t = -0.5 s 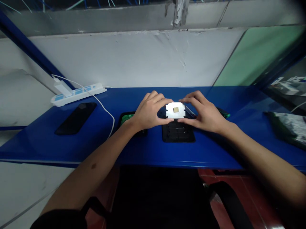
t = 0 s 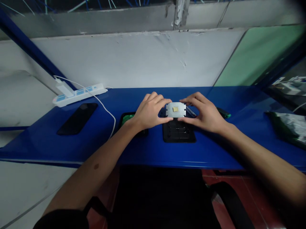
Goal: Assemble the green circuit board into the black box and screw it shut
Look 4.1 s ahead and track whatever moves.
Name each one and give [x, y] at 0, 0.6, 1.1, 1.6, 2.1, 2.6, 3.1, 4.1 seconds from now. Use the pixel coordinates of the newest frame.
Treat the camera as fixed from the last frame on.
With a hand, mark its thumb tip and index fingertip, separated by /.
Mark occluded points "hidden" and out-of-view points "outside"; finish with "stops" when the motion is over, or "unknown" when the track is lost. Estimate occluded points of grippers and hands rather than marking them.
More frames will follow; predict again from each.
left hand: [171, 117]/[170, 103] [180, 120]/[177, 104] [183, 123]/[180, 101] [170, 117]/[169, 104] [170, 116]/[170, 104] [170, 117]/[168, 104] [180, 118]/[175, 104] [173, 116]/[172, 101]
right hand: [180, 119]/[180, 102] [178, 129]/[178, 102] [177, 123]/[176, 105] [179, 119]/[178, 103] [179, 118]/[179, 102] [179, 118]/[179, 102] [178, 124]/[176, 101] [179, 117]/[179, 101]

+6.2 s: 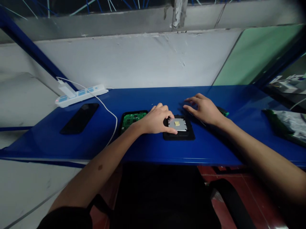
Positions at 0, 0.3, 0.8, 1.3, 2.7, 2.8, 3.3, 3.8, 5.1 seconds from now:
screwdriver with clear and red handle: [187, 107] [187, 107] [186, 107] [189, 98] [191, 100] [192, 101] stops
left hand: [177, 133]/[171, 124] [177, 133]/[172, 123] [177, 132]/[170, 123] [157, 98]/[161, 101] [166, 112]/[172, 113] [169, 114]/[175, 115] [172, 118]/[176, 118] [174, 121]/[179, 121] [177, 122]/[182, 121]
right hand: [184, 107]/[184, 102] [184, 108]/[185, 103] [186, 109]/[183, 104] [194, 94]/[200, 83] [198, 89]/[201, 85] [197, 91]/[200, 86] [193, 93]/[197, 89] stops

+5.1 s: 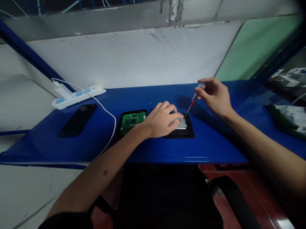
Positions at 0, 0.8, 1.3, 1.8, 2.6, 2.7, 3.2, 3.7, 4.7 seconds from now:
screwdriver with clear and red handle: [195, 98] [194, 98] [194, 98] [189, 99] [189, 101] [188, 101] [191, 100] [192, 102] [189, 101]
left hand: [177, 120]/[182, 119] [178, 121]/[182, 121] [178, 121]/[183, 121] [172, 115]/[175, 113] [176, 142]/[175, 114] stops
right hand: [194, 89]/[198, 83] [194, 89]/[198, 83] [194, 89]/[198, 82] [191, 99]/[190, 82] [196, 95]/[189, 82] [191, 98]/[189, 83] [197, 95]/[191, 79] [193, 96]/[193, 85] [193, 96]/[192, 80]

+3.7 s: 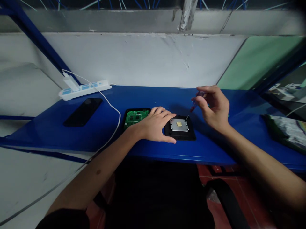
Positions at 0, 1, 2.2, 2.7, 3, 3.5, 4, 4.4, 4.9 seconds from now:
right hand: [197, 99]/[197, 89] [197, 99]/[197, 84] [197, 101]/[200, 82] [201, 99]/[199, 82] [194, 102]/[195, 90] [200, 99]/[199, 84] [198, 101]/[198, 83] [190, 103]/[194, 91] [192, 101]/[194, 88]

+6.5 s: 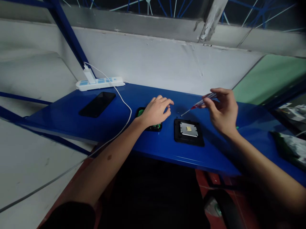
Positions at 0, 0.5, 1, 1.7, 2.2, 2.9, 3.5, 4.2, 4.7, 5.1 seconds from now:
screwdriver with clear and red handle: [199, 104] [215, 119] [214, 120] [214, 121] [215, 121] [214, 121] [215, 121] [215, 121] [214, 120] [205, 117]
left hand: [168, 109]/[173, 106] [188, 126]/[190, 126] [188, 129]/[190, 129] [188, 129]/[190, 130] [188, 130]/[190, 130] [195, 141]/[195, 136] [194, 140]/[195, 136] [194, 140]/[195, 136] [193, 139]/[196, 134] [187, 145]/[188, 117]
right hand: [204, 100]/[211, 93] [222, 114]/[226, 108] [221, 115]/[224, 109] [221, 114]/[224, 109] [220, 114]/[223, 109] [220, 113]/[224, 108] [220, 114]/[225, 108] [221, 114]/[226, 108] [219, 114]/[225, 105] [206, 115]/[206, 102]

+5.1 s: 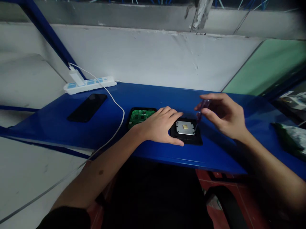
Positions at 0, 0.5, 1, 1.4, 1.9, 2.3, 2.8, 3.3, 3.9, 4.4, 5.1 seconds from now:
screwdriver with clear and red handle: [200, 114] [206, 114] stops
right hand: [201, 113]/[200, 98] [217, 108]/[212, 99] [206, 114]/[215, 99] [208, 111]/[213, 95] [220, 107]/[212, 96] [208, 112]/[212, 101] [206, 112]/[210, 103] [219, 107]/[212, 96] [212, 109]/[212, 95] [220, 109]/[211, 98] [218, 108]/[210, 97]

